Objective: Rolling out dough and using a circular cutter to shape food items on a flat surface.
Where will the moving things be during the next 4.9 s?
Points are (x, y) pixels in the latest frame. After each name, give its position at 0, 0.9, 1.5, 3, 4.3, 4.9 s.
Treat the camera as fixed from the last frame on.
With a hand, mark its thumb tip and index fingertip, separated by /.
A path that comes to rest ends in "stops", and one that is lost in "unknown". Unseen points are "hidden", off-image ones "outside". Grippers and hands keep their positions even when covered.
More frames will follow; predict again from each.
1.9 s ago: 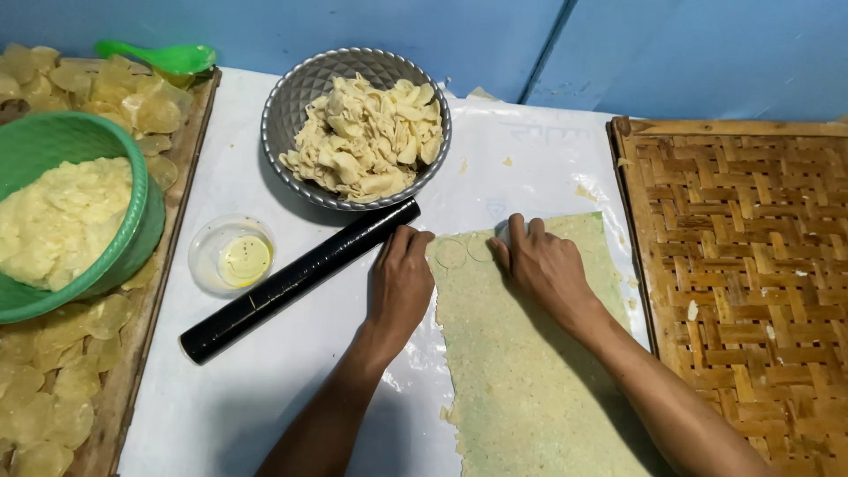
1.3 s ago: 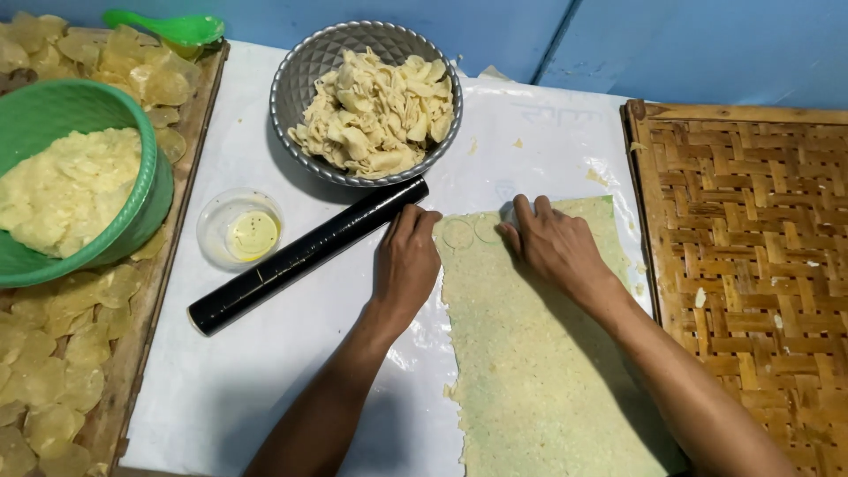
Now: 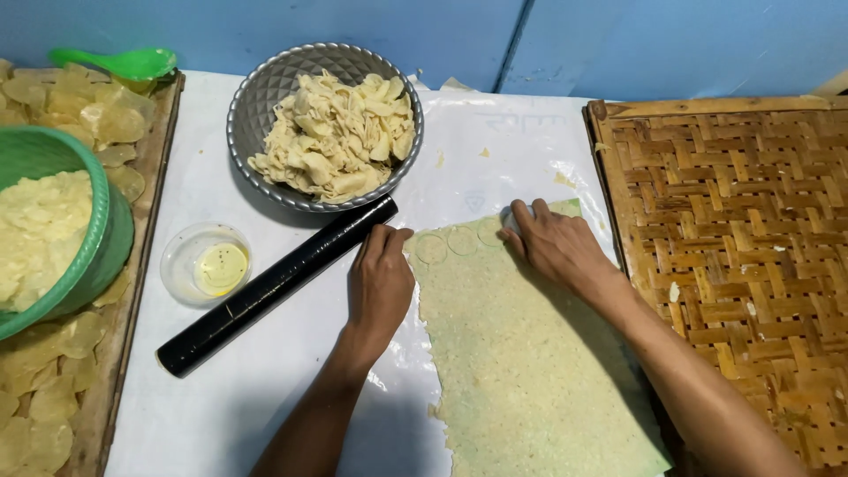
small translucent white round cutter: (511, 223) (543, 215) (541, 217) (596, 202) (435, 275) (474, 276)
right hand: (507, 232)/(518, 220) (535, 227)/(552, 212) (532, 228)/(548, 214) (582, 208)/(604, 192) (432, 293)/(440, 266) (469, 290)/(478, 264)

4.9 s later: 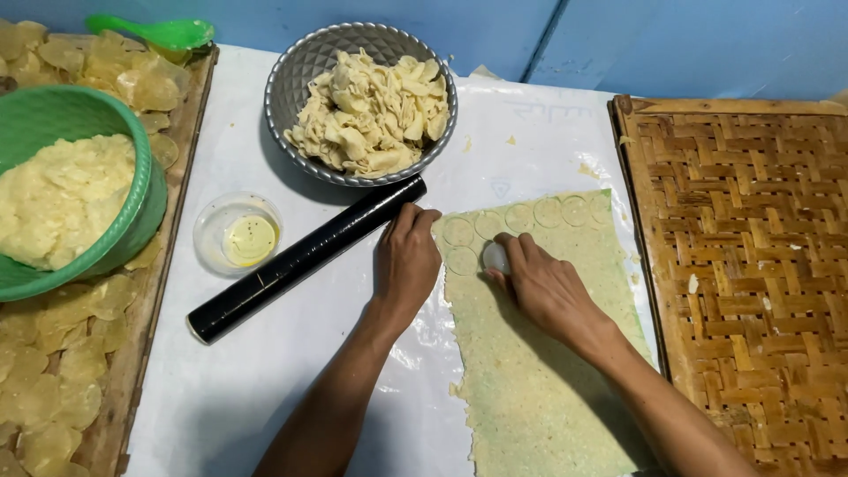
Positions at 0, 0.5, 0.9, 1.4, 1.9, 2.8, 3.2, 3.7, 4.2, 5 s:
small translucent white round cutter: (496, 257) (483, 255) (481, 246) (521, 249) (513, 244) (542, 242) (537, 240) (544, 241) (567, 238) (611, 227)
right hand: (492, 270)/(499, 246) (479, 269)/(489, 244) (476, 261)/(491, 238) (517, 261)/(524, 237) (507, 257)/(520, 237) (535, 250)/(546, 232) (533, 249)/(546, 231) (540, 252)/(546, 236) (558, 244)/(572, 230) (602, 238)/(615, 215)

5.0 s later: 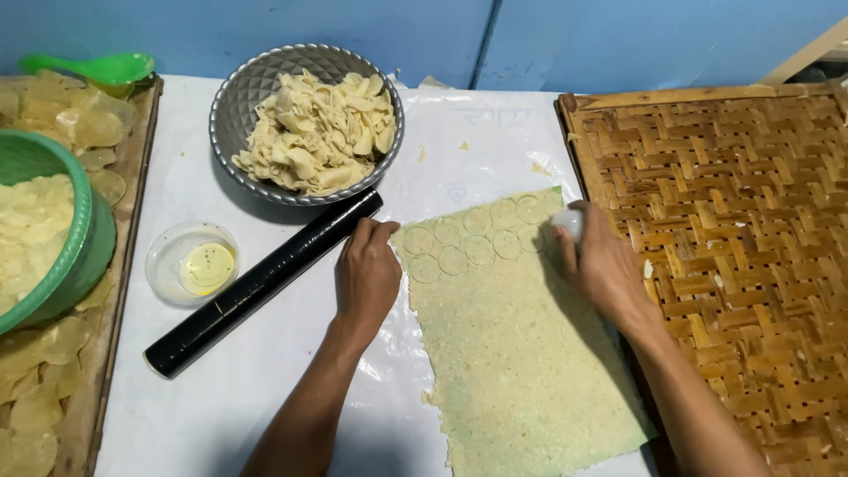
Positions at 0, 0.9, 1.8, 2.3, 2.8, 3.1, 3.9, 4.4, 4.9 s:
small translucent white round cutter: (567, 224) (557, 230) hidden hidden hidden hidden (429, 281) stops
left hand: (379, 244)/(396, 231) (381, 242)/(398, 229) (373, 241)/(394, 223) (377, 227)/(386, 215) (402, 224)/(399, 232) (391, 219)/(400, 213) (385, 230)/(399, 211) stops
right hand: (558, 235)/(570, 212) (543, 240)/(567, 236) (526, 415)/(531, 395) (495, 418)/(501, 405) (502, 424)/(506, 417) (551, 424)/(553, 419) (422, 297)/(436, 267) stops

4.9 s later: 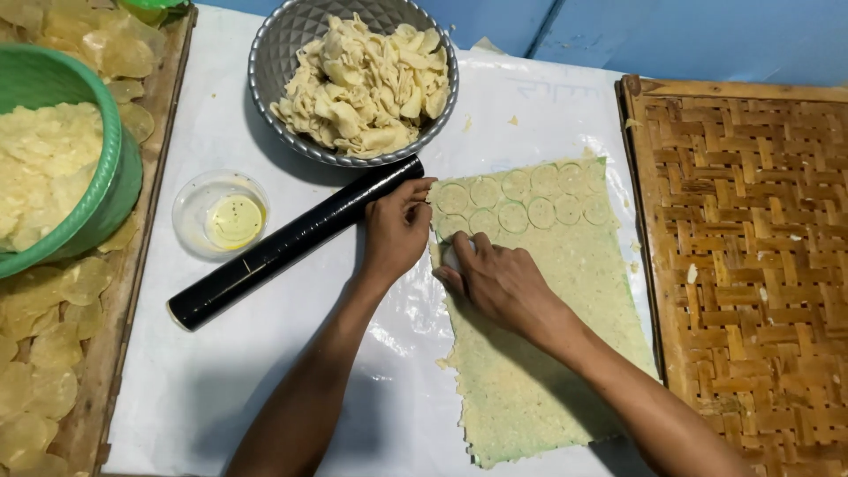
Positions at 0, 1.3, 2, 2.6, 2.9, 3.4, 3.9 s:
small translucent white round cutter: (452, 257) (482, 252) (534, 247) (509, 238) (508, 239) (523, 245) (548, 247)
right hand: (445, 271)/(460, 245) (475, 264)/(489, 243) (527, 263)/(540, 236) (499, 247)/(524, 237) (501, 250)/(520, 233) (520, 258)/(526, 240) (543, 260)/(550, 241)

